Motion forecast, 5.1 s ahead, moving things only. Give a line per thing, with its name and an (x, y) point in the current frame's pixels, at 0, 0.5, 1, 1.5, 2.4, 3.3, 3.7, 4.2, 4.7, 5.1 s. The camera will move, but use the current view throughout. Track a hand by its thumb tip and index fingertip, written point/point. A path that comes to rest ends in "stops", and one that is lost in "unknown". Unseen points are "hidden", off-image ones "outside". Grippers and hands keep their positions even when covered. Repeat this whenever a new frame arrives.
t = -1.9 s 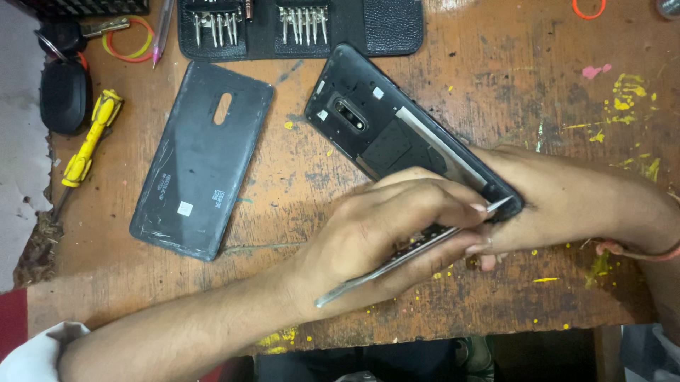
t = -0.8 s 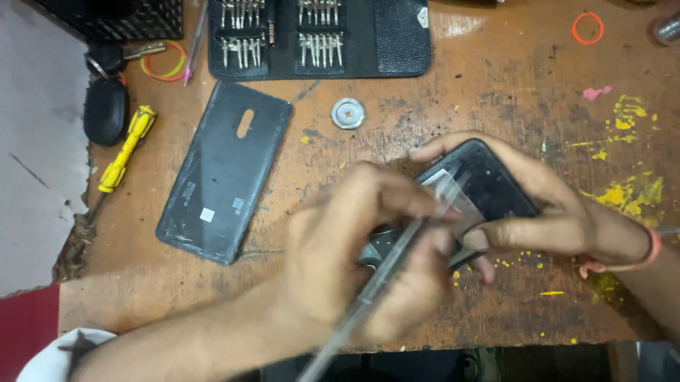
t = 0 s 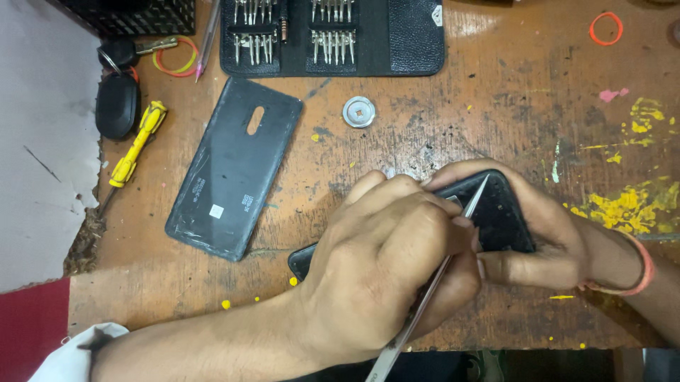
metal tweezers: (427, 294) (442, 299) (433, 293) (439, 296) (437, 300) (428, 285) (433, 291) (433, 288) (432, 287) (427, 284)
left hand: (468, 262)/(454, 249) (469, 274)/(457, 256) (466, 255)/(455, 247) (477, 268)/(456, 254) (473, 276)/(464, 258) (469, 262)/(451, 245) (466, 273)/(456, 256) (474, 269)/(460, 250) (465, 256)/(454, 243) (467, 260)/(449, 248)

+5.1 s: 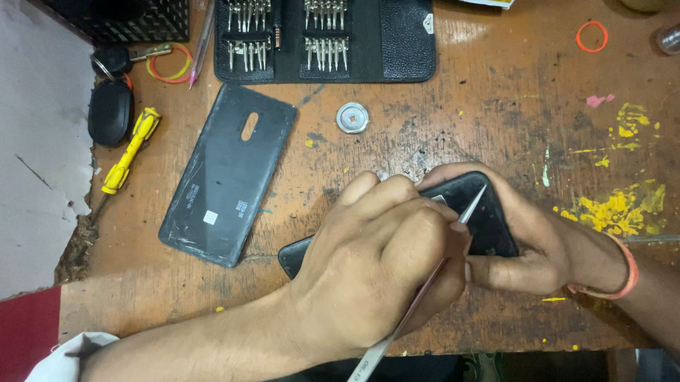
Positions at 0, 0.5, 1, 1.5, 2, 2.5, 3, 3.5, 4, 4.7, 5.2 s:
metal tweezers: (421, 290) (419, 289) (412, 285) (410, 284) (414, 288) (412, 287) (400, 283) (406, 284) (402, 285) (391, 267) (408, 284)
left hand: (460, 265)/(441, 254) (462, 265)/(444, 256) (463, 258)/(448, 241) (458, 254)/(443, 243) (469, 260)/(444, 241) (462, 266)/(447, 250) (456, 252)/(441, 237) (465, 255)/(444, 235) (464, 250)/(440, 240) (458, 212)/(428, 187) (463, 257)/(449, 226)
right hand: (478, 267)/(426, 182) (471, 268)/(428, 185) (466, 266)/(424, 193) (464, 266)/(421, 188) (474, 267)/(429, 190) (468, 268)/(428, 185) (463, 266)/(418, 189) (465, 268)/(428, 187) (463, 268)/(422, 192) (460, 264)/(433, 179) (457, 271)/(418, 186)

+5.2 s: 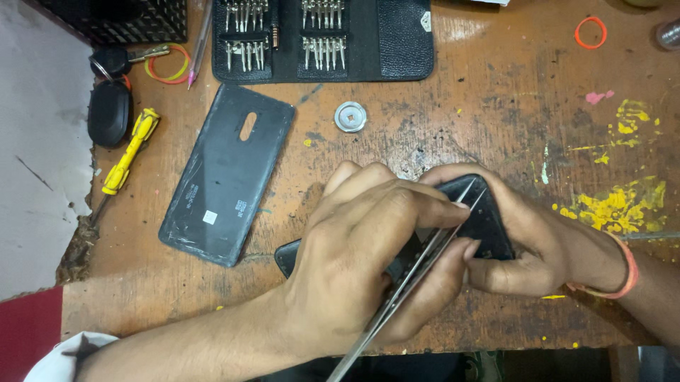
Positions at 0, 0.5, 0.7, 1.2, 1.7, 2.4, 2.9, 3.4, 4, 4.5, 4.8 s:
black smartphone without back cover: (449, 227) (450, 228) (449, 227) (450, 226) (430, 234) (448, 220) stops
metal tweezers: (407, 282) (403, 286) (395, 286) (391, 294) (302, 200) (402, 273) (394, 264) (393, 258) stops
left hand: (463, 255)/(448, 224) (454, 258)/(446, 236) (456, 256)/(447, 234) (450, 263)/(445, 252) (405, 180)/(405, 164) (456, 251)/(439, 234) (447, 237)/(429, 220) (447, 233)/(439, 220) (442, 233)/(433, 213) (443, 237)/(435, 223) (438, 238)/(429, 221)
right hand: (458, 270)/(418, 185) (464, 271)/(426, 184) (461, 270)/(420, 187) (461, 268)/(423, 184) (462, 257)/(427, 179) (457, 258)/(421, 179) (457, 253)/(422, 180) stops

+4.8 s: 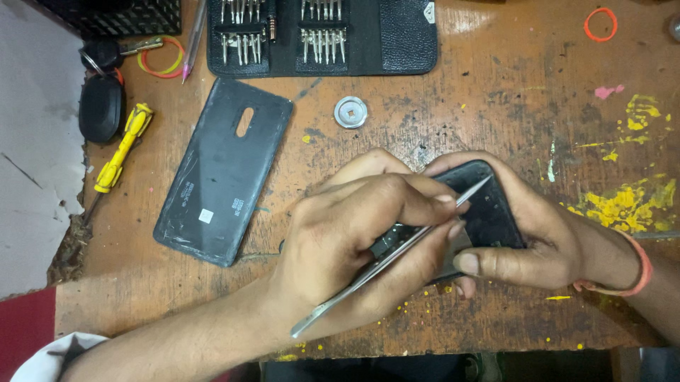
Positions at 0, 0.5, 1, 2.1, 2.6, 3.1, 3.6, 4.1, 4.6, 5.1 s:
metal tweezers: (391, 257) (390, 251) (398, 265) (399, 267) (400, 261) (401, 267) (402, 269) (401, 264) (398, 263) (399, 271)
left hand: (443, 239)/(434, 222) (446, 236)/(437, 215) (454, 243)/(440, 236) (443, 231)/(439, 232) (443, 232)/(436, 236) (449, 250)/(442, 241) (448, 263)/(431, 255) (447, 255)/(432, 246) (448, 246)/(434, 240) (449, 256)/(441, 245)
right hand: (465, 252)/(427, 176) (469, 255)/(430, 178) (469, 255)/(428, 180) (465, 250)/(424, 175) (466, 252)/(427, 176) (468, 283)/(420, 160) (468, 281)/(423, 168) (476, 276)/(430, 165) (473, 279)/(427, 166) (467, 283)/(423, 174)

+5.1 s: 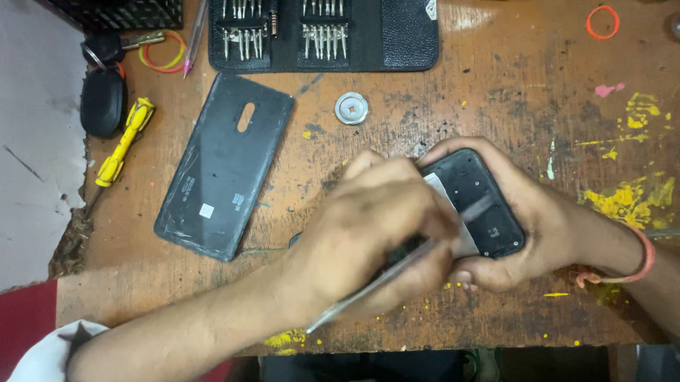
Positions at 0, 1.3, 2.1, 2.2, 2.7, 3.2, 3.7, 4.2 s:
metal tweezers: (401, 265) (399, 264) (401, 268) (394, 259) (388, 255) (404, 275) (393, 257) (395, 254)
left hand: (449, 251)/(441, 240) (448, 251)/(435, 236) (445, 258)/(431, 247) (444, 239)/(433, 224) (455, 239)/(439, 232) (451, 269)/(440, 248) (448, 227)/(430, 224) (444, 231)/(429, 225)

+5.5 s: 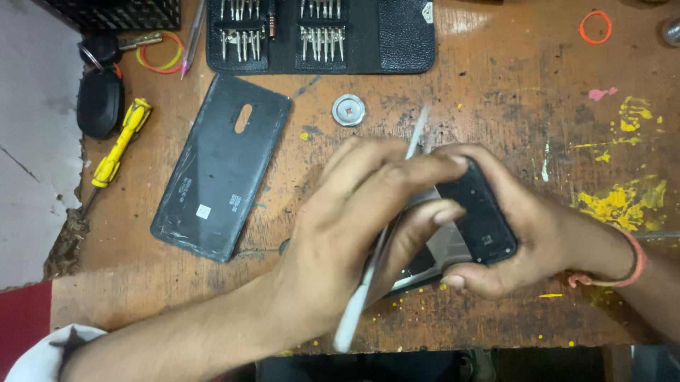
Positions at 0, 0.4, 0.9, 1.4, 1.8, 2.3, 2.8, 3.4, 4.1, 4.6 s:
black smartphone without back cover: (438, 225) (436, 245) (436, 240) (434, 234) (433, 236) (429, 234) (427, 238) (421, 222) (435, 220) (435, 219)
metal tweezers: (382, 233) (434, 257) (416, 243) (410, 239) (394, 240) (391, 239) (398, 243) (386, 264) (395, 265) (385, 262)
left hand: (460, 218)/(449, 169) (487, 238)/(480, 195) (476, 222)/(466, 181) (475, 209)/(459, 174) (467, 193)/(452, 172) (466, 195)/(451, 174) (456, 207)/(450, 183) (453, 243)/(423, 200) (434, 233)/(416, 208) (428, 225)/(416, 200)
right hand: (459, 283)/(428, 173) (453, 294)/(455, 187) (449, 290)/(443, 181) (444, 286)/(439, 191) (448, 288)/(444, 196) (448, 280)/(442, 193) (440, 284)/(444, 191) (456, 234)/(437, 202) (469, 194)/(496, 185) (484, 215)/(486, 197)

